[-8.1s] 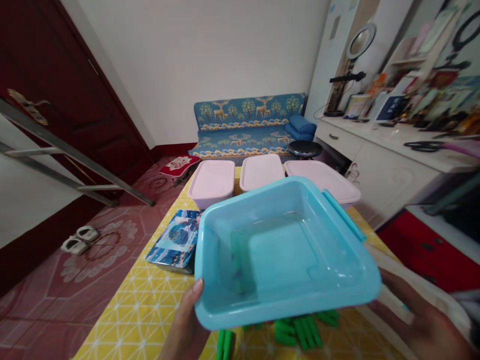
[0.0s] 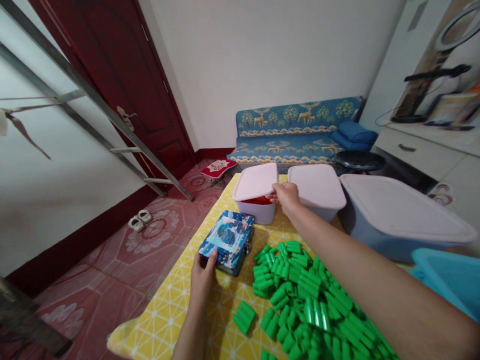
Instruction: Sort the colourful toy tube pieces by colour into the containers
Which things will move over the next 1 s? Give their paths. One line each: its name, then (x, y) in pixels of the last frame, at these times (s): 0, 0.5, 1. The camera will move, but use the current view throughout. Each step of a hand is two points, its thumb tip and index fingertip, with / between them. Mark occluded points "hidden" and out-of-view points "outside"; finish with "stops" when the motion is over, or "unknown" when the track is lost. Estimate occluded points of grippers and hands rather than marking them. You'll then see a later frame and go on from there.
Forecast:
small pink lid: (256, 182) (204, 192) (169, 311)
left hand: (217, 249)/(212, 247) (165, 259)/(183, 251) (94, 314)/(104, 295)
right hand: (272, 186)/(272, 188) (243, 225)/(240, 229) (199, 352)/(204, 355)

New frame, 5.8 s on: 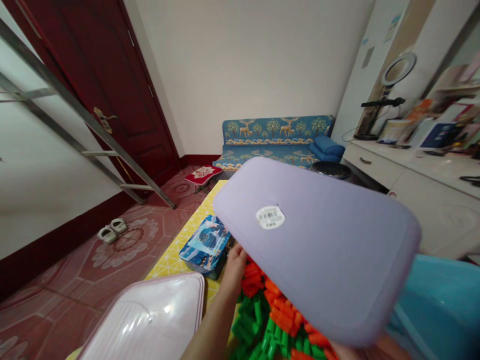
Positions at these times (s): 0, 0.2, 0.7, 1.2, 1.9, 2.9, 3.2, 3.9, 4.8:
small lilac container: hidden (284, 188) (244, 197) (238, 199) stops
small pink lid: hidden hidden (284, 192) (284, 192) (284, 192) (283, 193) (284, 187) (292, 156) (159, 313)

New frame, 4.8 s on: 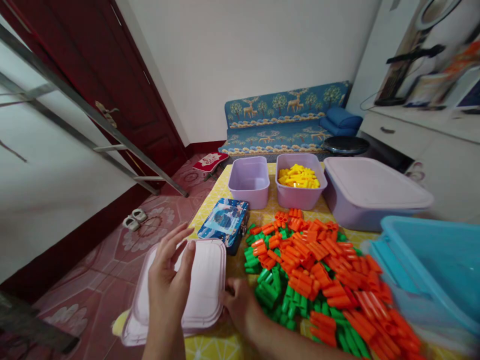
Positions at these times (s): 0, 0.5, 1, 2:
small pink lid: (187, 283) (192, 276) (185, 274) (188, 261)
left hand: (195, 242)/(195, 231) (257, 231)/(258, 221) (264, 238)/(265, 227) (286, 180)/(289, 184)
right hand: (217, 294)/(214, 294) (212, 306)/(211, 308) (218, 298)/(216, 290) (325, 186)/(329, 193)

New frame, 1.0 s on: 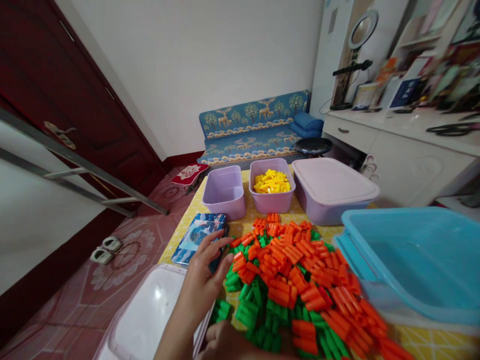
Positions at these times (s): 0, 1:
small pink lid: (154, 312) (158, 294)
left hand: (233, 255)/(235, 242) (258, 187)/(262, 190)
right hand: (190, 333)/(190, 323) (291, 189)/(299, 194)

